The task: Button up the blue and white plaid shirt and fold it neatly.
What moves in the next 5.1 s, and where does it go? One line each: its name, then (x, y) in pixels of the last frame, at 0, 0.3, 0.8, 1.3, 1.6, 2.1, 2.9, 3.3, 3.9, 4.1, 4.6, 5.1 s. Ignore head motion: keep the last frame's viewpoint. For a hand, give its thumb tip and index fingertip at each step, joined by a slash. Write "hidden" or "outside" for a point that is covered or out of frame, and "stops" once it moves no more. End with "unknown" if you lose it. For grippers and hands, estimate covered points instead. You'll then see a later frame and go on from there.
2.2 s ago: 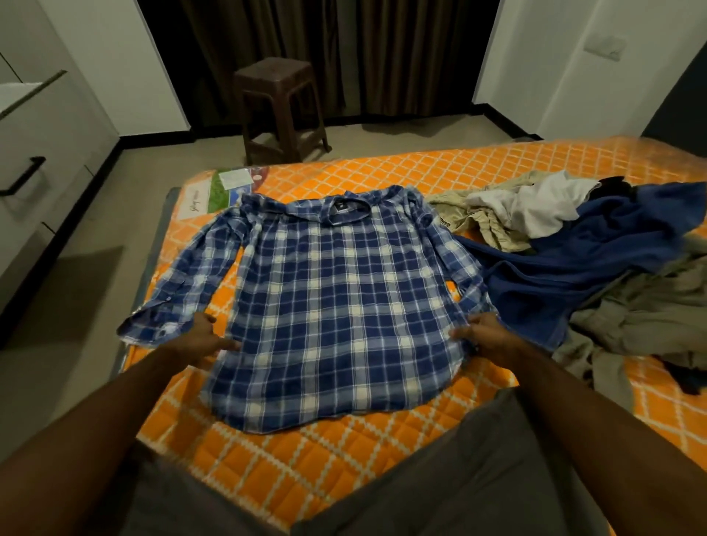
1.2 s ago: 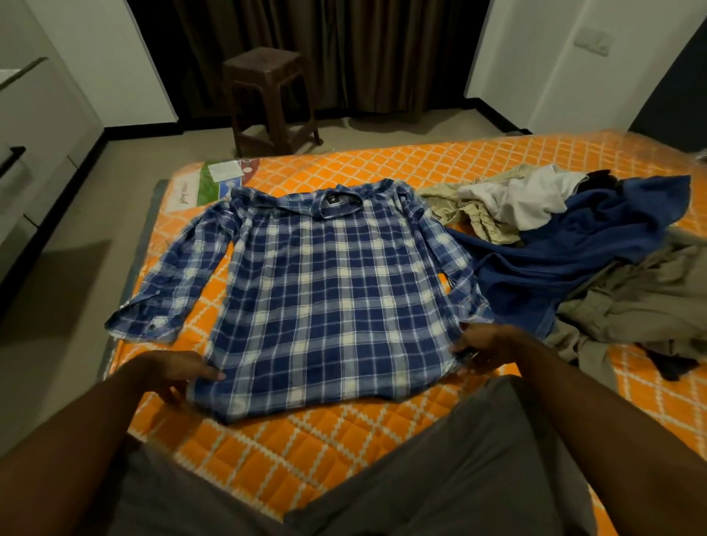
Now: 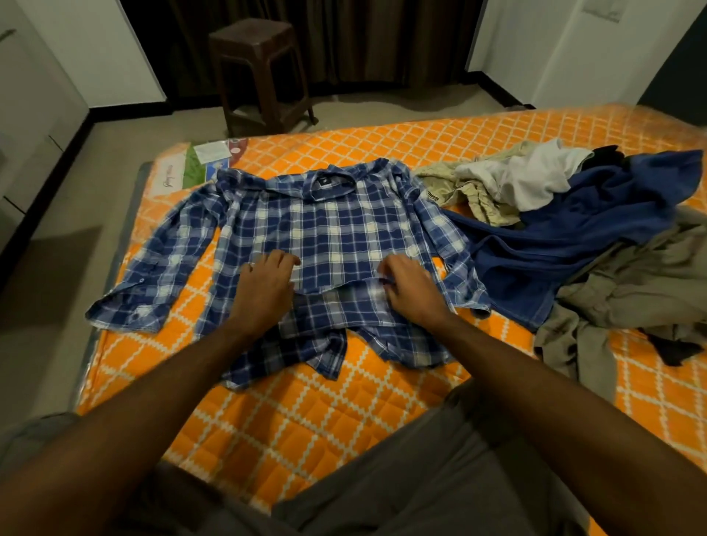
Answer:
blue and white plaid shirt: (320, 260) (321, 259) (321, 263) (324, 265) (322, 268) (325, 267) (321, 280) (332, 274) (330, 253) (329, 251) (329, 238) (341, 244)
left hand: (287, 284)/(292, 269) (320, 383)/(324, 357) (363, 384)/(350, 388) (260, 388)/(271, 382) (264, 369)/(261, 365) (241, 339)/(241, 327) (289, 350)/(283, 344) (316, 255)/(314, 237) (309, 185)/(302, 158) (312, 191)/(302, 153) (375, 185)/(385, 171) (429, 193)/(404, 199)
right hand: (387, 286)/(384, 277) (381, 359)/(371, 338) (366, 382)/(361, 374) (363, 389)/(349, 373) (364, 355)/(358, 356) (411, 320)/(396, 301) (405, 338)/(391, 342) (355, 258)/(352, 240) (354, 187)/(349, 178) (353, 184)/(356, 151) (405, 183)/(414, 177) (416, 252)/(428, 241)

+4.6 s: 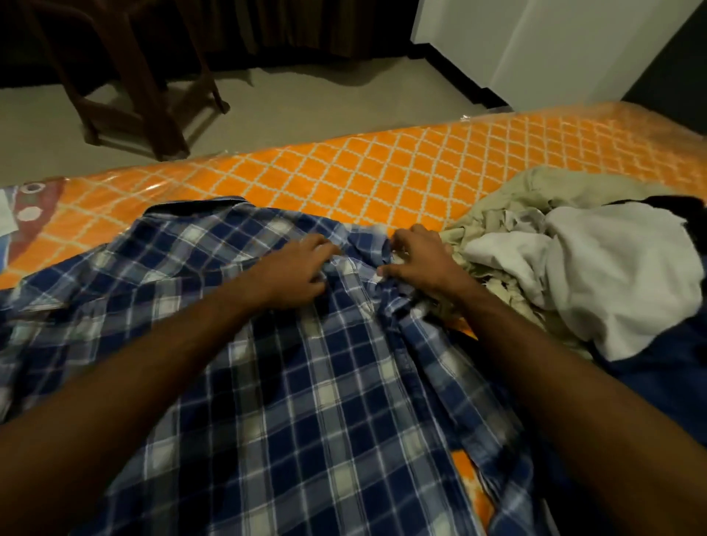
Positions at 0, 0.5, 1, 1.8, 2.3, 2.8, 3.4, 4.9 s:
blue and white plaid shirt: (243, 409) (265, 475) (268, 508) outside outside outside outside outside
left hand: (325, 283)/(340, 251) (433, 316)/(380, 305) (391, 304)/(377, 283) (251, 348)/(272, 314) (205, 390)/(220, 342) (268, 401)/(260, 406) (230, 404)/(208, 372) outside
right hand: (377, 270)/(391, 254) (430, 478)/(445, 430) outside/(467, 510) outside outside (361, 449)/(388, 392) (375, 535)/(397, 522) outside

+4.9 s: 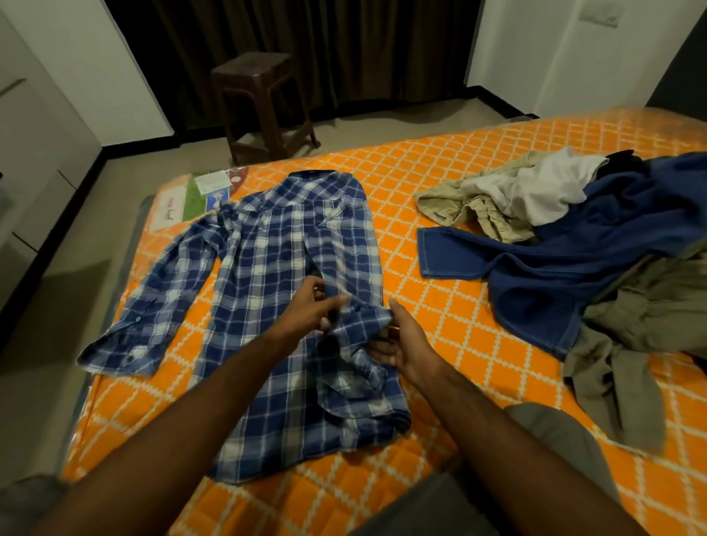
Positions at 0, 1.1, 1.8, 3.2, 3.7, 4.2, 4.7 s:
blue and white plaid shirt: (293, 309) (285, 316) (289, 312) (295, 305) (286, 303) (293, 297) (301, 298)
left hand: (345, 297)/(335, 292) (338, 337)/(342, 356) (327, 381)/(325, 407) (247, 375)/(238, 338) (223, 291)/(221, 268) (226, 253)/(212, 240) (216, 255)/(222, 242)
right hand: (383, 301)/(370, 321) (374, 355)/(348, 335) (373, 402)/(388, 384) (313, 413)/(314, 381) (171, 411)/(186, 365) (199, 406)/(200, 396) (203, 379)/(221, 341)

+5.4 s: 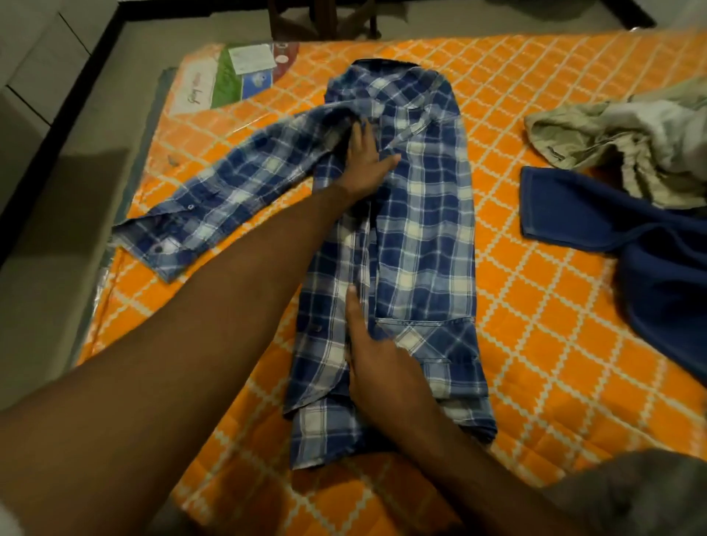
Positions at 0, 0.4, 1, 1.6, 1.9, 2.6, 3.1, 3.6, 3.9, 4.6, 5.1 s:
blue and white plaid shirt: (392, 243) (391, 243) (386, 246) (385, 260) (380, 266) (380, 262) (395, 270) (391, 249) (390, 251) (387, 246) (389, 244)
left hand: (397, 162)/(364, 127) (349, 151)/(358, 136) (248, 185)/(228, 185) (318, 192)/(316, 212) (299, 285)/(304, 292) (326, 278)/(321, 260) (439, 94)/(448, 77) (312, 258)/(312, 267) (330, 339)/(321, 344) (328, 199)/(314, 182) (375, 111)/(359, 124)
right hand: (354, 357)/(357, 285) (358, 332)/(365, 339) (351, 279)/(349, 249) (371, 227)/(318, 254) (367, 303)/(333, 320) (349, 380)/(373, 324) (451, 206)/(462, 162) (365, 360)/(376, 306) (368, 368)/(372, 337) (393, 208)/(405, 196) (356, 157)/(352, 136)

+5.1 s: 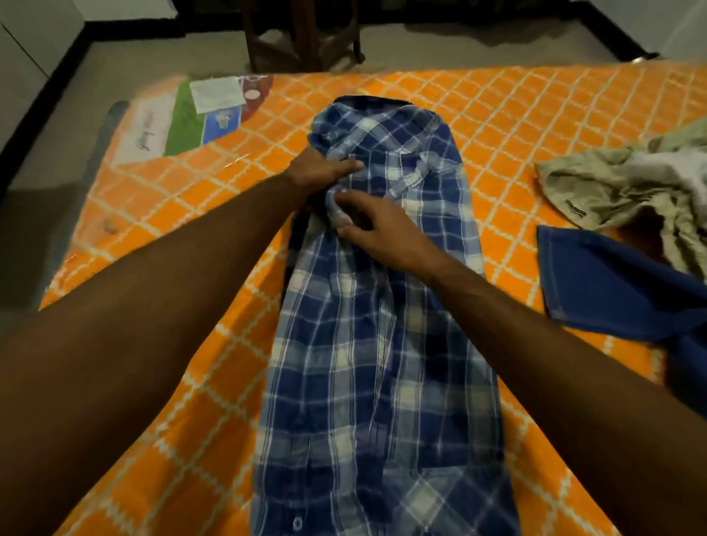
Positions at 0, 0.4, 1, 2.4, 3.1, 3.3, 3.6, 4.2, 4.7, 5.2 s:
blue and white plaid shirt: (384, 326) (383, 301) (384, 297) (381, 318) (379, 296) (379, 285) (378, 292) (391, 355) (396, 389) (406, 371)
left hand: (363, 163)/(344, 177) (330, 142)/(326, 152) (313, 138)/(318, 142) (327, 216)/(306, 216) (333, 171)/(330, 149) (334, 170)/(328, 139) (334, 181)/(323, 149) (347, 457)/(346, 378) outside outside
right hand: (341, 225)/(336, 197) (358, 228)/(374, 202) (360, 193)/(373, 190) (334, 240)/(349, 199) (340, 199)/(348, 166) (343, 201)/(349, 171) (343, 202)/(352, 172) (403, 438)/(391, 376) outside outside/(434, 509)

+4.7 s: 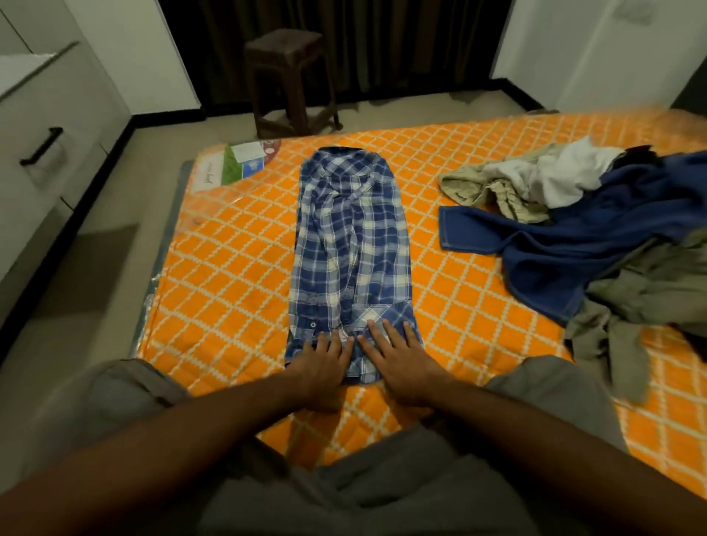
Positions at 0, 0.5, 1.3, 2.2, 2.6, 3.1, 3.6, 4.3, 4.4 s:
blue and white plaid shirt: (350, 256) (352, 243) (355, 255) (356, 239) (355, 258) (357, 264) (358, 251) (338, 202) (335, 204)
left hand: (348, 394)/(352, 334) (331, 331)/(333, 326) (312, 288)/(318, 285) (329, 293)/(347, 265) (323, 315)/(336, 313) (309, 241)/(313, 240) (330, 252)/(297, 256) (357, 145)/(359, 158) (373, 127)/(374, 163)
right hand: (377, 374)/(363, 331) (382, 328)/(375, 319) (405, 281)/(396, 287) (382, 306)/(378, 265) (406, 314)/(383, 306) (411, 241)/(407, 245) (342, 279)/(349, 248) (353, 162)/(328, 174) (367, 171)/(343, 173)

